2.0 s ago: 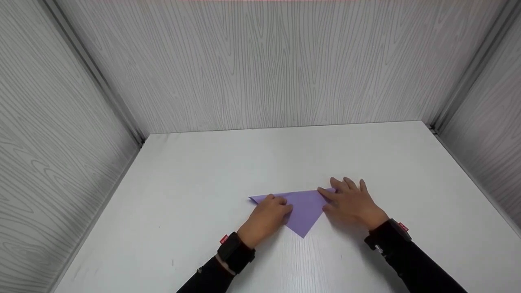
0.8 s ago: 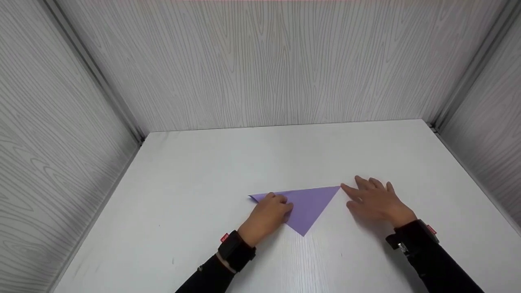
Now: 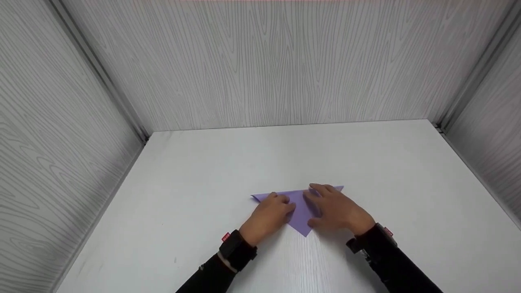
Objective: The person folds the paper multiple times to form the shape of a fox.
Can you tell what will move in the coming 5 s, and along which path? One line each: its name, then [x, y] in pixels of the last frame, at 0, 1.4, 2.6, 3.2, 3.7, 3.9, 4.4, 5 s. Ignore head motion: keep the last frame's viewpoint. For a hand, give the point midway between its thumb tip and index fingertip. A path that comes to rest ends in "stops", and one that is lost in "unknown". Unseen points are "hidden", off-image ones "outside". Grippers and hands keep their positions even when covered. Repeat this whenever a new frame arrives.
left hand: [288, 207] [293, 198] [288, 199] [286, 200] [275, 201] [275, 201] [274, 201] [271, 200]

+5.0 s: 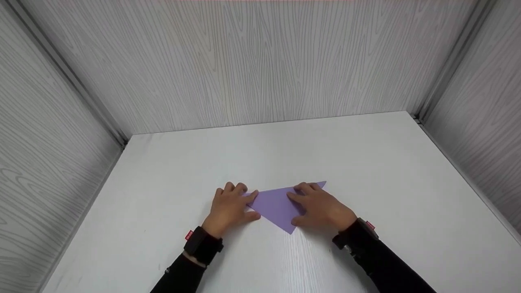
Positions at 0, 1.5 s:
left hand: [255, 200] [256, 188]

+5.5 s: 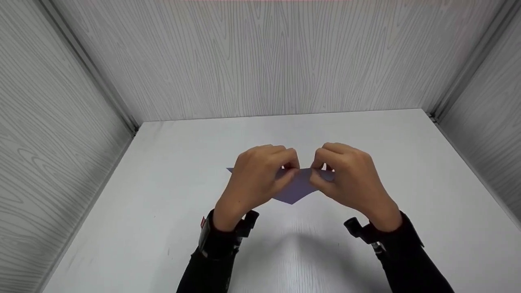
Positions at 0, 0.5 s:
right hand: [316, 168] [326, 163]

